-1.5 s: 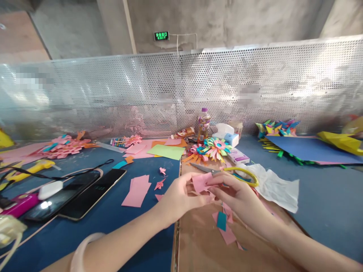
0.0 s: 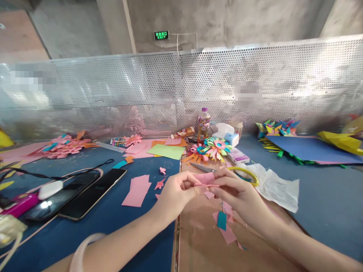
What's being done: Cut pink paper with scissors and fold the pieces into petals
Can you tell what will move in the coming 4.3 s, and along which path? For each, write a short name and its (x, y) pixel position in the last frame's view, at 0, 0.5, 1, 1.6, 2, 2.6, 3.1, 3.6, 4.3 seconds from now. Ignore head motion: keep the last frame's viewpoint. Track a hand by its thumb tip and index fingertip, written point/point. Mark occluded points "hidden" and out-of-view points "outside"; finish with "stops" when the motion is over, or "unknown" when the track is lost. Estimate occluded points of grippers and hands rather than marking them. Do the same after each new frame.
small pink paper square: (205, 180) (204, 181) (204, 183) (204, 183) (205, 185) (209, 188) (209, 187) (212, 191) (213, 192)
left hand: (208, 187)/(200, 187) (207, 185)/(207, 180) (206, 184)/(206, 182) (205, 185)/(206, 182) (204, 185)/(205, 185) (207, 187)/(206, 186) (207, 188)/(205, 179) (209, 190)/(208, 187) (210, 191)/(210, 190)
right hand: (213, 188)/(209, 190) (211, 184)/(208, 181) (210, 183)/(208, 186) (208, 183)/(207, 187) (208, 184)/(208, 188) (204, 193)/(204, 198) (206, 194)/(206, 203) (204, 200)/(204, 209) (201, 199)/(199, 205)

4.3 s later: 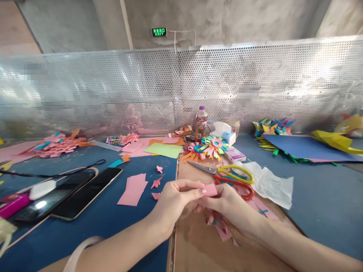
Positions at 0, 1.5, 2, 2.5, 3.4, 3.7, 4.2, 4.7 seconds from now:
small pink paper square: (209, 190) (204, 190) (204, 183) (200, 186) (195, 185) (197, 186) stops
left hand: (206, 189)/(207, 189) (208, 196)/(206, 184) (204, 190)/(202, 176) (198, 186)/(202, 182) (193, 173)/(198, 180) (195, 180)/(197, 177) (200, 183)/(200, 173) (198, 181)/(199, 181)
right hand: (197, 198)/(195, 204) (204, 184)/(204, 189) (210, 180)/(203, 182) (207, 184)/(205, 183) (208, 195)/(196, 185) (209, 194)/(198, 185) (205, 185)/(203, 190) (206, 184)/(204, 192)

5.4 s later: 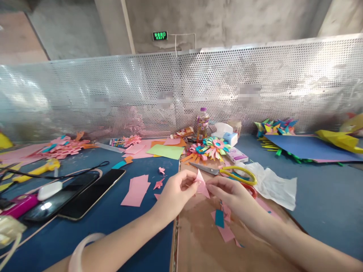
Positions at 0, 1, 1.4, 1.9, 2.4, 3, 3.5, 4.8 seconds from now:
small pink paper square: (201, 185) (204, 185) (206, 185) (207, 189) (208, 187) (208, 188) (207, 190) (200, 184)
left hand: (201, 183)/(201, 182) (206, 190)/(207, 185) (207, 189)/(210, 189) (204, 193)/(210, 190) (203, 191)/(201, 175) (206, 189)/(211, 187) (206, 192)/(202, 177) (194, 175)/(201, 178)
right hand: (208, 186)/(206, 192) (210, 185)/(209, 192) (210, 185)/(211, 192) (210, 182)/(217, 201) (207, 188)/(213, 199) (206, 188)/(210, 199) (207, 186)/(205, 189) (203, 181)/(203, 191)

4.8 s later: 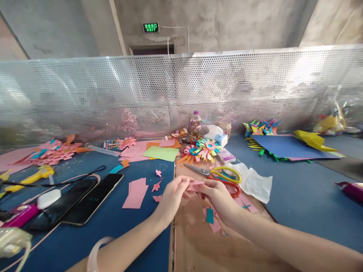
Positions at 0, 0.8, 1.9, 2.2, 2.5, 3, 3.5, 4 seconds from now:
left hand: (189, 180)/(195, 182) (194, 183)/(197, 188) (195, 186)/(196, 186) (193, 182)/(194, 184) (196, 185)/(194, 184) (194, 183)/(195, 185) stops
right hand: (197, 185)/(197, 192) (196, 188)/(194, 194) (199, 187)/(201, 187) (197, 186)/(195, 185) (198, 186)/(195, 186) (199, 187)/(198, 189) (200, 189)/(197, 191) (199, 190)/(195, 189)

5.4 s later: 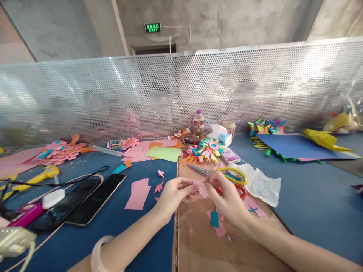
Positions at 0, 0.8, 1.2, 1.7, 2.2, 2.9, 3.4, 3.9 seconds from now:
small pink paper square: (201, 189) (201, 191) (201, 191) (198, 189) (196, 189) (196, 189) (195, 189) (192, 188)
left hand: (198, 185)/(197, 184) (200, 188)/(201, 187) (201, 190)/(199, 191) (202, 192)/(200, 194) (195, 185)/(195, 187) (195, 183)/(197, 187) (194, 182)/(196, 188) (192, 182)/(195, 189)
right hand: (208, 184)/(207, 187) (201, 185)/(200, 189) (200, 187)/(198, 188) (201, 188)/(200, 191) (201, 185)/(195, 185) (202, 188)/(196, 187) (202, 190)/(196, 187) (202, 194)/(193, 188)

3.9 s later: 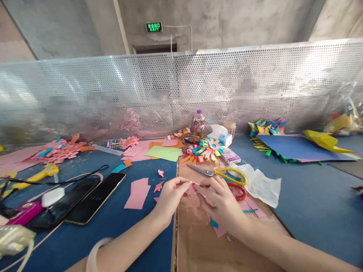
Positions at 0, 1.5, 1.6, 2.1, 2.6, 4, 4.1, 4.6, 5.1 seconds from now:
right hand: (202, 194)/(193, 188) (199, 184)/(198, 192) (198, 185)/(197, 194) (199, 187)/(199, 194) (199, 186)/(199, 194) (199, 188)/(198, 197) (199, 188)/(200, 199) (199, 188)/(202, 199) (199, 186)/(198, 193)

